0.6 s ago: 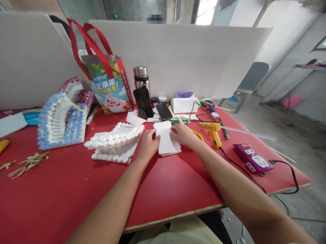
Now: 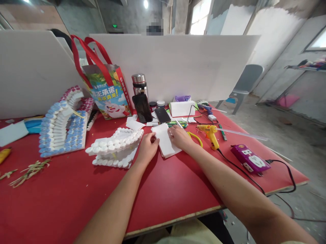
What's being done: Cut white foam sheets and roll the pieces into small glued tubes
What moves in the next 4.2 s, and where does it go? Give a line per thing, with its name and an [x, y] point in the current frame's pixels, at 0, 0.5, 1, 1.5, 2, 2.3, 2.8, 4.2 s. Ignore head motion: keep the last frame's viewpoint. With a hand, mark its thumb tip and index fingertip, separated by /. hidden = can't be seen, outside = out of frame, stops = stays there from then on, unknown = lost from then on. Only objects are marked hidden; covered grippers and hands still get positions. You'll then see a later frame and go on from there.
left hand: [158, 139]/[157, 133] [152, 138]/[153, 132] [154, 137]/[154, 132] [156, 137]/[156, 130] [158, 138]/[157, 131] [160, 138]/[160, 130] [154, 136]/[152, 128] [154, 134]/[153, 130]
right hand: [172, 134]/[170, 135] [160, 151]/[164, 144] [163, 144]/[167, 145] [160, 149]/[166, 144] [163, 155]/[164, 143] [164, 143]/[167, 142] [172, 138]/[173, 141] [170, 141]/[172, 144]

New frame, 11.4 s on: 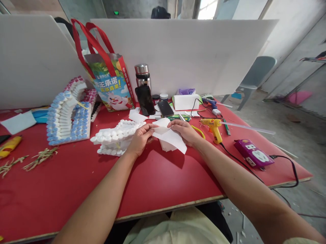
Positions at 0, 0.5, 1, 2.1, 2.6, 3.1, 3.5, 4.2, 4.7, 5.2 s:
single white foam sheet: [171, 138] [171, 140] [172, 144] [171, 142] [171, 140] [175, 144] [175, 145] [181, 152] [184, 150] [185, 150]
left hand: [156, 130]/[159, 128] [154, 133]/[160, 130] [164, 135]/[163, 136] [155, 128]/[161, 130] [159, 132]/[159, 131] [161, 134]/[163, 132] [163, 134]/[164, 132] [165, 140]/[168, 138] [167, 139]/[164, 137] [166, 138]/[164, 139]
right hand: [170, 128]/[169, 127] [171, 127]/[169, 128] [171, 130]/[168, 130] [172, 134]/[167, 132] [172, 133]/[171, 130] [171, 128]/[168, 130] [167, 139]/[164, 136] [164, 141]/[162, 143] [164, 139]/[167, 144] [164, 139]/[167, 144]

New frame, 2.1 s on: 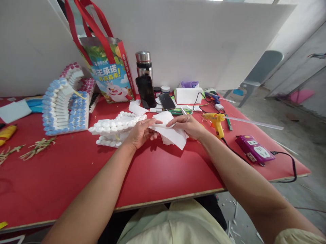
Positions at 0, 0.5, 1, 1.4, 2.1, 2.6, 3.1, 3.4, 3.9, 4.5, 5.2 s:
single white foam sheet: [172, 136] [172, 134] [176, 138] [176, 138] [182, 145] [185, 143] [186, 144] [187, 144] [185, 141] [189, 143] [189, 144]
left hand: [156, 120]/[162, 123] [160, 125]/[160, 124] [163, 127]/[164, 125] [164, 127]/[165, 125] [167, 133]/[169, 131] [168, 132]/[165, 130] [167, 131]/[165, 132] [165, 128]/[166, 131] [165, 124]/[166, 124] [168, 132]/[164, 138] [167, 134]/[164, 137]
right hand: [173, 127]/[168, 125] [173, 126]/[173, 123] [172, 121]/[169, 123] [168, 132]/[165, 129] [165, 134]/[163, 136] [165, 132]/[168, 137] [165, 132]/[168, 137] [168, 129]/[169, 133] [168, 126]/[170, 131] [168, 132]/[170, 137] [168, 131]/[172, 135]

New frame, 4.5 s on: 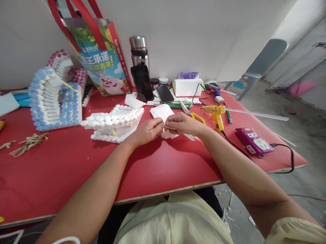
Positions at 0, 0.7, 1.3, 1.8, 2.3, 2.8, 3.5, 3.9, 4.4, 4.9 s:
single white foam sheet: [187, 136] [187, 138] [172, 133] [176, 134] [181, 140] [181, 138] [173, 134] [175, 135] [177, 137] [179, 137]
left hand: [166, 126]/[162, 132] [164, 128]/[162, 131] [164, 120]/[162, 129] [164, 120]/[161, 128] [161, 124]/[160, 127] [160, 125]/[161, 128] [161, 119]/[158, 125] [160, 119]/[158, 126] [160, 124]/[159, 126] [158, 124]/[161, 124]
right hand: [165, 125]/[168, 131] [166, 125]/[170, 128] [167, 121]/[167, 128] [166, 122]/[168, 123] [165, 122]/[168, 124] [165, 121]/[168, 121] [163, 114]/[165, 120] [162, 117]/[165, 119] [163, 121]/[169, 121] [164, 120]/[168, 121]

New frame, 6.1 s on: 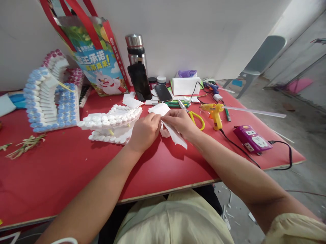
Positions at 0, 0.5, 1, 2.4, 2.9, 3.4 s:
left hand: [161, 120]/[159, 122] [164, 121]/[167, 119] [162, 118]/[165, 118] [161, 119]/[164, 115] stops
right hand: [161, 119]/[166, 122] [164, 117]/[168, 120] [162, 116]/[167, 119] [160, 116]/[165, 119] [161, 117]/[165, 120] [163, 111]/[162, 119]

